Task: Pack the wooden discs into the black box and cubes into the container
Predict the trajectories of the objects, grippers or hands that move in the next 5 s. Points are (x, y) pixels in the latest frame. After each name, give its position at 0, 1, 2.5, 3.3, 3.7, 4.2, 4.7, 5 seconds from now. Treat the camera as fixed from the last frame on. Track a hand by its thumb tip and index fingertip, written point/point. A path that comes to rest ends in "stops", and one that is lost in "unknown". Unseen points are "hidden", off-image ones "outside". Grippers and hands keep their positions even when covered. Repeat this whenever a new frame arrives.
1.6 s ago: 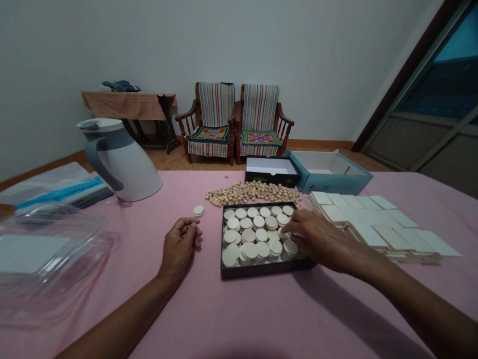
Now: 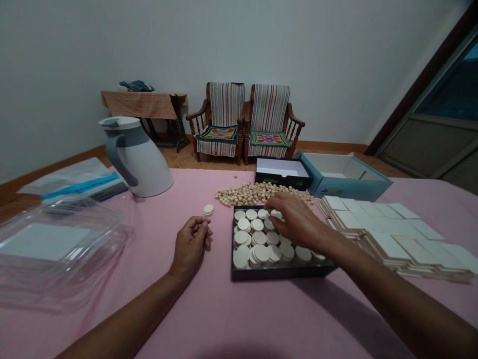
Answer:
small stack of wooden discs: (208, 209) (208, 209) (208, 209) (210, 211) (210, 212) (211, 211) (236, 214) (251, 219)
left hand: (210, 224)/(209, 223) (211, 223)/(209, 223) (211, 222)/(209, 223) (208, 220)/(214, 205) (211, 215)/(214, 213) (215, 216)/(214, 212) (241, 220)/(240, 213) (256, 227)/(257, 220)
right hand: (273, 218)/(267, 213) (289, 227)/(282, 224) (290, 239)/(284, 234) (303, 255)/(298, 258) (329, 234)/(326, 240) (334, 220)/(330, 226) (323, 231)/(317, 238) (336, 223)/(323, 229)

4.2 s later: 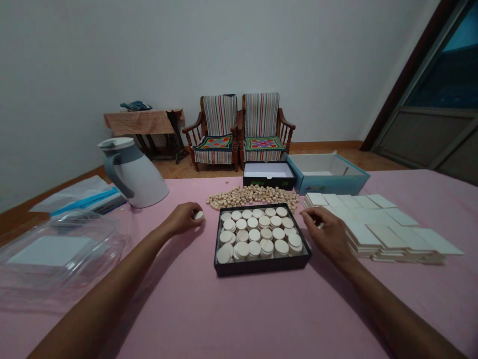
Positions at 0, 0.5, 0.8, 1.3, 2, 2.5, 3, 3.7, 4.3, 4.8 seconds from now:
small stack of wooden discs: (199, 215) (217, 215) (228, 219) (287, 223) (270, 212) (252, 214) (234, 222) (244, 225) (232, 231) hidden
left hand: (203, 220)/(203, 216) (221, 220)/(221, 215) (233, 225)/(235, 219) (288, 232)/(291, 225) (273, 219)/(276, 211) (255, 221)/(257, 212) (236, 228)/(241, 220) (248, 235)/(253, 223) (236, 243)/(238, 230) (243, 244)/(248, 230)
right hand: (304, 214)/(303, 220) (293, 225)/(291, 231) (303, 216)/(295, 223) (310, 212)/(301, 220) (295, 228)/(293, 238) (294, 227)/(290, 237) (295, 224)/(291, 232) (294, 224)/(289, 226) stops

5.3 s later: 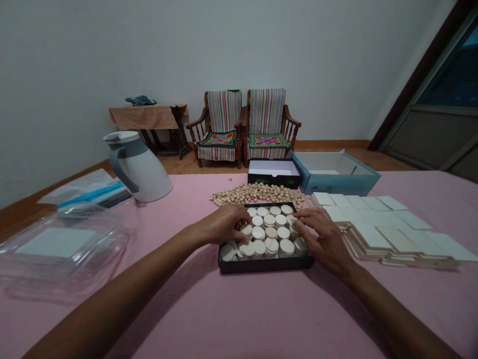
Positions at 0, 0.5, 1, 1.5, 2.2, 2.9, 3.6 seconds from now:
black box lid with green print: (274, 173) (274, 173) (274, 173) (274, 173) (274, 173) (272, 169) (256, 157)
left hand: (249, 245)/(252, 228) (250, 246)/(252, 229) (249, 243)/(252, 229) (248, 233)/(250, 225) (218, 221)/(219, 224) (219, 220)/(221, 225) (230, 179)/(229, 173)
right hand: (299, 226)/(295, 228) (299, 226)/(294, 227) (299, 226)/(294, 226) (299, 225)/(294, 225) (291, 190)/(288, 182) (284, 179)/(282, 179) (283, 182)/(276, 182)

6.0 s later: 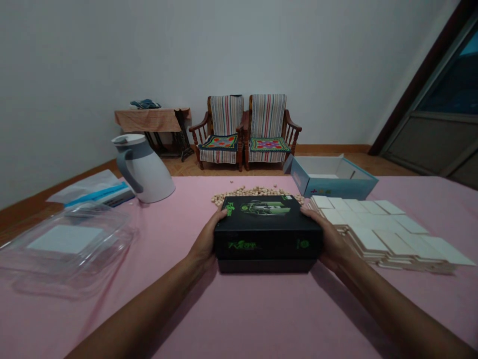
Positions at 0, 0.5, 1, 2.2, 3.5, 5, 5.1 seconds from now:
black box lid with green print: (267, 222) (266, 223) (264, 222) (269, 222) (265, 236) (261, 162) (262, 165)
left hand: (229, 208)/(235, 205) (236, 269)/(218, 210) (235, 266)/(220, 216) (222, 212)/(224, 196) (228, 227)/(230, 215) (248, 159)/(246, 156) (250, 162)/(248, 159)
right hand: (300, 211)/(288, 211) (296, 263)/(315, 212) (299, 257)/(310, 216) (314, 224)/(306, 200) (300, 227)/(297, 218) unknown

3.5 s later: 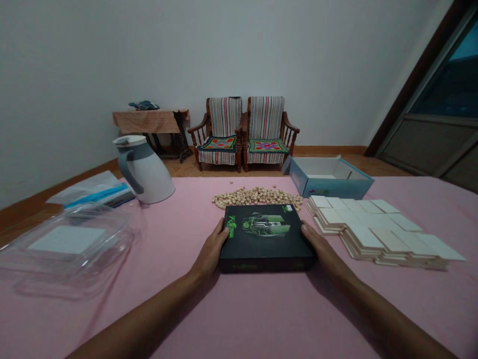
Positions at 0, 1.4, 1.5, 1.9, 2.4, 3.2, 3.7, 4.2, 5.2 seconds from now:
black box lid with green print: (266, 234) (260, 164) (261, 167) (263, 172) (265, 175) stops
pile of small wooden cubes: (257, 197) (257, 197) (257, 197) (257, 197) (257, 197) (260, 197) (262, 200) (256, 204) (264, 211)
left hand: (230, 226)/(231, 214) (248, 160)/(246, 157) (249, 162)/(247, 160) (252, 168)/(250, 167) (252, 172)/(251, 172) (243, 190)/(242, 195) (247, 205)/(250, 204) (218, 199)/(217, 195) (255, 203)/(259, 203)

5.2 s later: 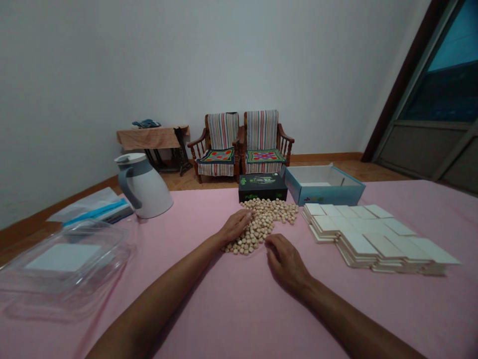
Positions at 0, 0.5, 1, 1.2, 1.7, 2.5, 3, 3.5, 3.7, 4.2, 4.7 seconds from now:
clear plastic clamshell container: (69, 265) (69, 265) (69, 265) (69, 265) (87, 260) (180, 238) (210, 218) (196, 222) (193, 224) (188, 231) (179, 229)
left hand: (250, 214)/(254, 214) (254, 210)/(255, 206) (225, 258)/(231, 244) (193, 284)/(201, 265) (81, 295)/(73, 277) (161, 281)/(170, 271) (205, 246)/(208, 230) (166, 233)/(171, 218) (162, 238)/(175, 222) (176, 254)/(185, 227) (184, 241)/(190, 238)
right hand: (273, 250)/(265, 244) (273, 252)/(265, 245) (270, 256)/(264, 250) (269, 259)/(264, 253) (268, 261)/(264, 253) (269, 258)/(263, 254) stops

